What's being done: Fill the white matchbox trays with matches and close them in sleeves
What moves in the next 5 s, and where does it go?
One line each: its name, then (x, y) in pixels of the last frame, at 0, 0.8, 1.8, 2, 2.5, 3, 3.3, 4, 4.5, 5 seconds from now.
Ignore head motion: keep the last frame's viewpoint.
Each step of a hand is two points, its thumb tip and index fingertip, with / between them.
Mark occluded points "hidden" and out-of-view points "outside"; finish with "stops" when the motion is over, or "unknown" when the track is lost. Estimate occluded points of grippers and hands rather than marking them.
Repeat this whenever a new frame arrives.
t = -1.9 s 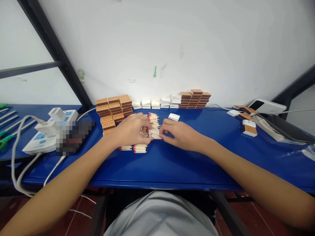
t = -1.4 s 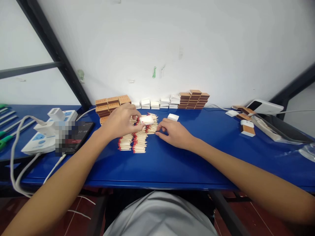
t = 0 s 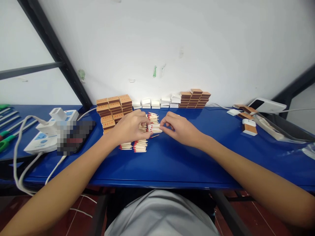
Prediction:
white matchbox tray: (155, 128) (150, 119) (154, 127) (154, 127) (147, 117) (149, 119) (151, 123) (148, 116) (149, 119) (149, 120)
red-tipped match: (155, 136) (155, 136) (155, 126) hidden hidden hidden hidden hidden hidden hidden
red-tipped match: hidden hidden hidden hidden hidden (160, 134) (163, 129) hidden hidden hidden
left hand: (152, 132)/(150, 128) (145, 125)/(144, 121) (151, 131)/(149, 125) (152, 130)/(150, 125) (144, 120)/(141, 118) (146, 123)/(143, 120) (148, 127)/(146, 123) (145, 121)/(142, 119) (145, 124)/(142, 121) (145, 125)/(144, 121)
right hand: (162, 128)/(162, 128) (161, 132)/(163, 134) (162, 125)/(162, 127) (159, 127)/(159, 128) (154, 133)/(154, 134) (163, 132)/(164, 134) (166, 126)/(167, 129) (159, 128)/(161, 128) (162, 128)/(163, 129) (163, 132)/(162, 133)

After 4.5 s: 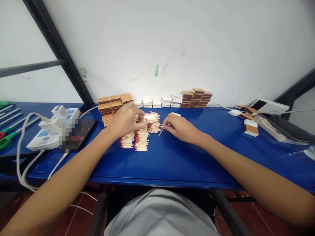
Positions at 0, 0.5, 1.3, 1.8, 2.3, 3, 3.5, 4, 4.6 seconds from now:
white matchbox tray: (150, 118) (150, 119) (157, 126) (150, 116) (150, 117) (150, 118) (150, 118) (156, 125) (156, 126)
few red-tipped matches: (161, 132) (159, 133) (158, 125) hidden hidden hidden hidden hidden hidden
left hand: (146, 123)/(143, 120) (146, 124)/(144, 120) (154, 130)/(152, 124) (147, 121)/(144, 118) (147, 122)/(144, 120) (147, 123)/(145, 119) (147, 122)/(145, 119) (152, 129)/(151, 124) (153, 129)/(151, 124)

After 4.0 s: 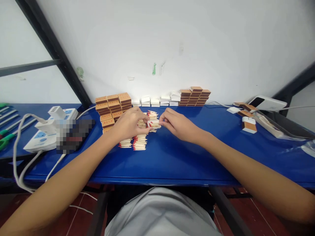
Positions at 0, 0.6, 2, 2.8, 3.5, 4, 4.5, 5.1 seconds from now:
white matchbox tray: (154, 124) (155, 125) (150, 118) (152, 122) (156, 125) (148, 115) (147, 116) (156, 126)
red-tipped match: hidden hidden (154, 131) (163, 123) hidden hidden hidden hidden
left hand: (151, 128)/(149, 123) (152, 128)/(149, 123) (145, 122)/(144, 119) (148, 127)/(146, 123) (152, 129)/(151, 124) (144, 120)/(142, 118) (144, 120)/(142, 118) (152, 130)/(151, 125)
right hand: (161, 122)/(161, 124) (162, 123)/(160, 123) (159, 131)/(160, 132) (168, 121)/(169, 124) (164, 121)/(164, 123) (152, 131)/(154, 133) (154, 131)/(156, 134) (161, 123)/(162, 124)

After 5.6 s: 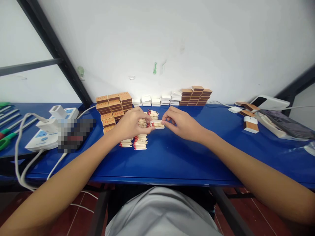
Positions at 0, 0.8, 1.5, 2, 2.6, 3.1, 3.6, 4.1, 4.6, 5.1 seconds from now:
white matchbox tray: (157, 125) (160, 136) (147, 119) (148, 120) (151, 123) (151, 123) (151, 124) (151, 124) (152, 126) (151, 124)
red-tipped match: hidden hidden hidden (154, 130) (161, 131) (161, 130) (161, 130) (161, 130) (162, 130) (161, 134)
left hand: (153, 128)/(151, 124) (156, 141)/(152, 137) (143, 123)/(140, 120) (143, 124)/(142, 121) (146, 128)/(144, 124) stops
right hand: (164, 122)/(164, 123) (161, 133)/(163, 134) (158, 128)/(157, 129) (160, 129)/(161, 131) (164, 131)/(165, 134) (164, 131)/(166, 133) (164, 131)/(165, 133) (163, 131)/(164, 131) (164, 125)/(165, 127) (166, 130)/(159, 131)

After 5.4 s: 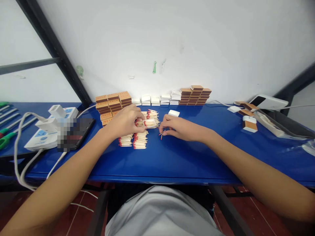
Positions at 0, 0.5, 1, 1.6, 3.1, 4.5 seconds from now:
red-tipped match: (161, 134) (162, 128) hidden hidden hidden hidden
red-tipped match: (161, 132) (161, 132) (163, 133) (152, 121) hidden hidden
right hand: (164, 133)/(162, 136) (168, 131)/(168, 133) (166, 130)/(167, 132) (158, 122)/(158, 123) (165, 127)/(166, 129) (155, 127)/(154, 129)

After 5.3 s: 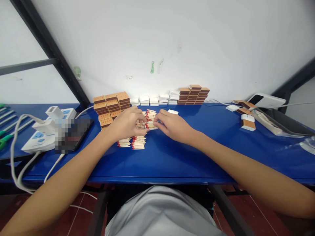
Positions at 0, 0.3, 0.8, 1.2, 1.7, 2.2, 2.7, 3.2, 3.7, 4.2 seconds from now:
white matchbox tray: (152, 125) (145, 119) (145, 119) (146, 121) (146, 121) (146, 121) (153, 126) (147, 120) stops
left hand: (147, 129)/(145, 125) (142, 123)/(138, 119) (141, 123)/(138, 119) (142, 124)/(139, 120) (143, 125)/(138, 123) (143, 126)/(139, 123) (149, 130)/(146, 126) (143, 126)/(140, 122) stops
right hand: (155, 123)/(156, 124) (157, 124)/(157, 126) (160, 127)/(161, 128) (163, 130)/(164, 131) (160, 131)/(161, 133) (159, 131)/(159, 134) (158, 123)/(158, 124) (160, 127)/(161, 129) (161, 130)/(162, 132) (162, 129)/(162, 131)

